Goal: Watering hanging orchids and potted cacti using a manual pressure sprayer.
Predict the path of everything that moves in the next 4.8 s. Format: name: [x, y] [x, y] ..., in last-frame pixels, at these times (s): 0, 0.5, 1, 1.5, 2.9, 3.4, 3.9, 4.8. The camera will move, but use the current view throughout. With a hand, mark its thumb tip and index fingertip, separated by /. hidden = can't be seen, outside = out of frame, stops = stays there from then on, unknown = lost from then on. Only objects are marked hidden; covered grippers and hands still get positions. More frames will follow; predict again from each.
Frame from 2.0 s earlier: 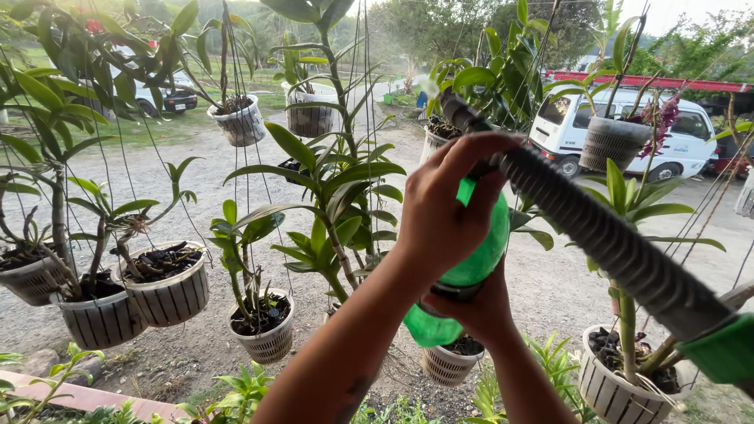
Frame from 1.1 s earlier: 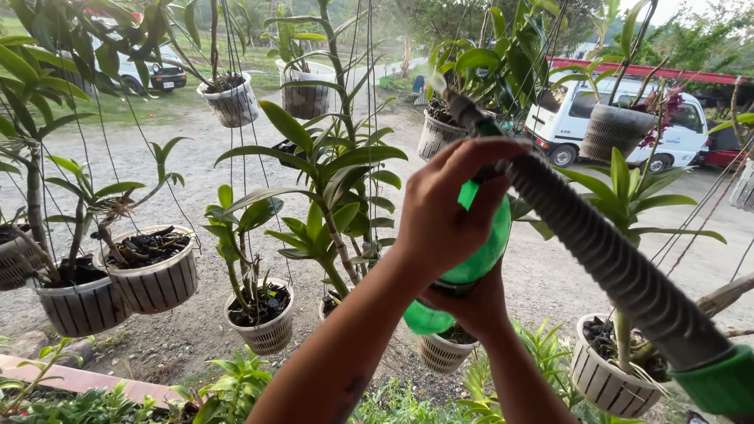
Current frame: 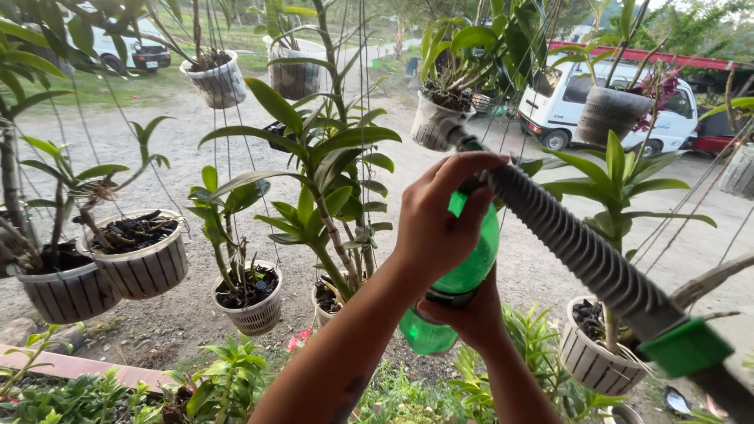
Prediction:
green bottle with gray pump sprayer: [477, 253] [465, 274] [451, 300] [436, 347] [288, 372] [258, 344] [124, 325] [123, 273]
left hand: [487, 190]/[499, 158] [474, 212]/[481, 185] [446, 237]/[451, 209] [420, 285]/[423, 257] [250, 324]/[247, 303] [234, 286]/[234, 259] [57, 266]/[69, 228] [84, 206]/[101, 178]
right hand: [427, 306]/[472, 237] [424, 328]/[466, 259] [414, 360]/[449, 288] [404, 413]/[446, 323] [268, 413]/[332, 347] [240, 416]/[302, 344] outside/[220, 331] [109, 365]/[202, 292]

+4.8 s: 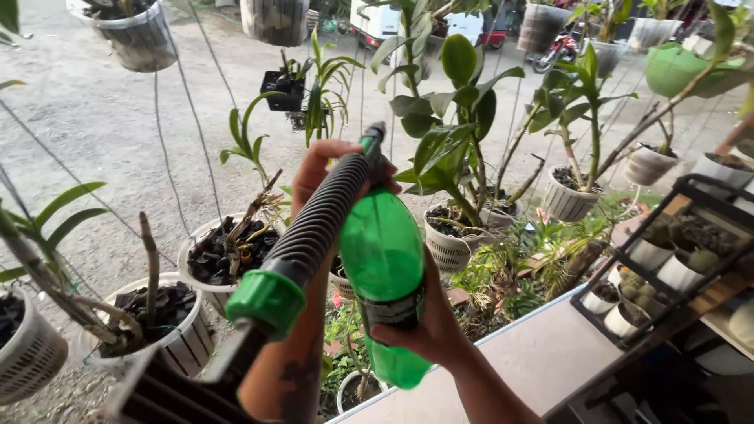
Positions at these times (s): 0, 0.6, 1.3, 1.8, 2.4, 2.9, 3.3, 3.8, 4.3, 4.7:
green bottle with gray pump sprayer: [379, 241] [402, 265] [446, 350] [459, 358] [414, 370] [410, 364] [410, 369] [411, 365] [417, 375] [510, 298]
left hand: [360, 181]/[354, 150] [421, 208]/[426, 178] [425, 255]/[445, 253] [436, 267]/[449, 271] [412, 333]/[398, 325] [399, 323]/[391, 327] [402, 332]/[389, 334] [395, 323]/[388, 326] [410, 333]/[403, 334] [530, 266]/[513, 221]
right hand: [376, 333]/[417, 241] [387, 318]/[418, 228] [436, 398]/[444, 335] [442, 394]/[447, 341] [485, 408]/[468, 372] [454, 373]/[468, 384] [455, 377]/[466, 387] [482, 397]/[490, 412] [471, 386]/[478, 397] [459, 341]/[489, 283]

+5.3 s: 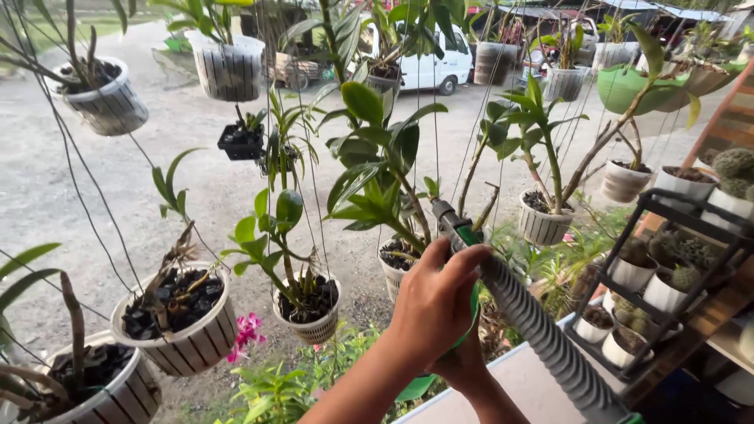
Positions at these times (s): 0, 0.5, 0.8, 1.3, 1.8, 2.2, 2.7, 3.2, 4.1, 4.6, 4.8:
green bottle with gray pump sprayer: [474, 304] [507, 260] [536, 198] [554, 164] [544, 176] [553, 169] [559, 171] [549, 179] [550, 230] [550, 182] [544, 240]
left hand: [472, 275]/[485, 246] [507, 219]/[517, 196] [550, 192]/[573, 161] [584, 160]/[620, 129] [574, 171]/[594, 147] [582, 169]/[613, 140] [588, 168]/[615, 143] [571, 172]/[593, 150] [571, 174]/[581, 159] [583, 171]/[594, 156] [555, 179]/[558, 164]
right hand: [417, 359]/[449, 286] [462, 312]/[469, 247] [486, 330]/[483, 273] [468, 250]/[466, 208] [461, 264]/[468, 214] [468, 259]/[468, 214] [481, 260]/[478, 216] [489, 273]/[470, 231] [502, 281]/[495, 222] [490, 274]/[471, 238] [511, 282]/[492, 226]

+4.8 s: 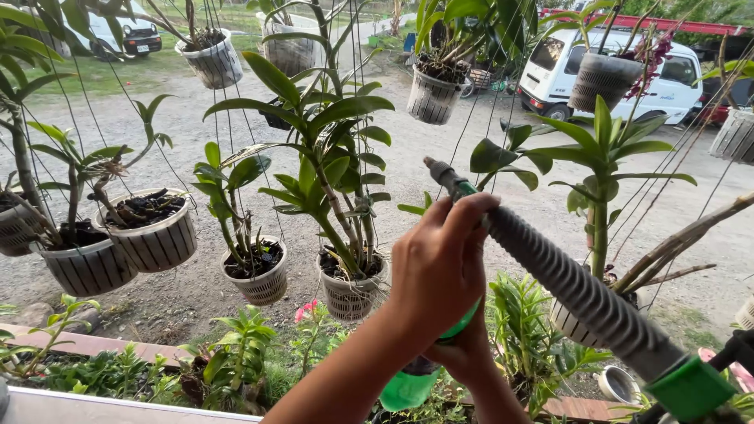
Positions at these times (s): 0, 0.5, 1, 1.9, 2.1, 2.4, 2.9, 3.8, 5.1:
green bottle with gray pump sprayer: [471, 306] [480, 320] [457, 325] [460, 336] [459, 341] [459, 350] [456, 351] [453, 370] [374, 403]
left hand: [484, 222]/[493, 201] [498, 243]/[507, 221] [460, 263]/[466, 241] [462, 279]/[468, 258] [461, 284]/[467, 263] [461, 293]/[465, 273] [453, 298]/[459, 275] [453, 318]/[456, 296] [360, 356]/[362, 332]
right hand: [418, 340]/[460, 264] [429, 348]/[473, 280] [413, 368]/[454, 302] [411, 380]/[457, 319] [415, 384]/[453, 326] [412, 393]/[456, 330] [406, 407]/[440, 341] [411, 420]/[453, 349] outside/[393, 368]

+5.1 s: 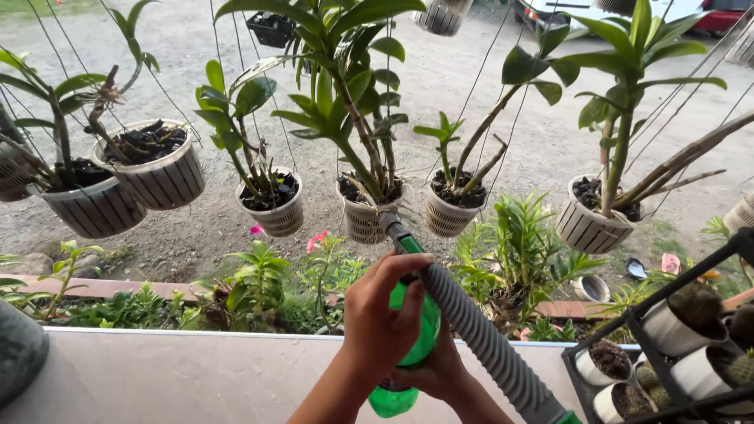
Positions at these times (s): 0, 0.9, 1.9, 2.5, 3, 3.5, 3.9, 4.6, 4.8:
green bottle with gray pump sprayer: [424, 325] [501, 252] [471, 280] [464, 326] [489, 349] [540, 355] [552, 342] [565, 327] [564, 323]
left hand: [419, 281]/[424, 257] [534, 225]/[554, 201] [481, 244]/[490, 223] [462, 283]/[465, 266] [478, 299]/[476, 278] [534, 296]/[534, 277] [548, 285]/[544, 263] [566, 267]/[563, 248] [569, 264]/[565, 246]
right hand: [389, 374]/[426, 293] [429, 292]/[452, 233] [415, 344]/[440, 253] [432, 375]/[447, 303] [471, 390]/[481, 304] [521, 407]/[536, 331] [535, 399]/[538, 334] [547, 381]/[544, 321] [548, 377]/[554, 313]

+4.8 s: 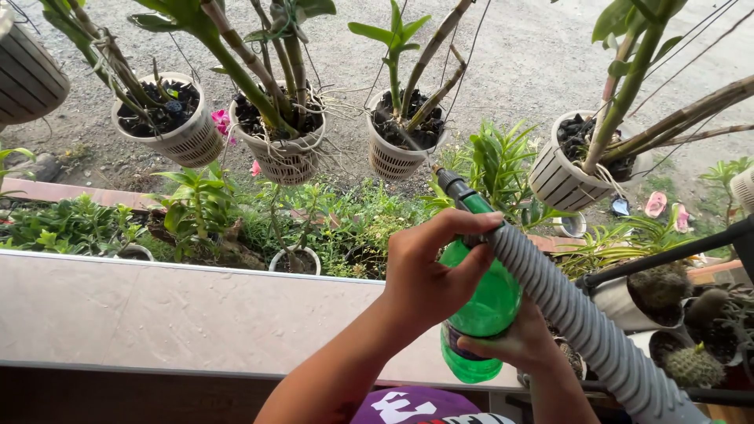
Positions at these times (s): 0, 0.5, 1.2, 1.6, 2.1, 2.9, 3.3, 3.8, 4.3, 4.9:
green bottle with gray pump sprayer: [487, 300] [473, 312] [424, 338] [387, 357] [401, 374] [393, 367] [414, 362] [439, 346] [468, 324] [496, 324]
left hand: [493, 243]/[492, 219] [475, 259]/[471, 235] [408, 292]/[401, 265] [363, 309]/[351, 281] [386, 323]/[376, 297] [370, 315]/[358, 290] [397, 310]/[388, 286] [427, 291]/[421, 269] [456, 272]/[453, 250] [489, 278]/[486, 257]
right hand: [466, 344]/[492, 273] [461, 359]/[468, 293] [419, 380]/[428, 288] [390, 391]/[409, 286] [399, 415]/[439, 308] [397, 410]/[427, 300] [410, 400]/[437, 296] [435, 381]/[457, 279] [458, 360]/[464, 265] [483, 363]/[476, 271]

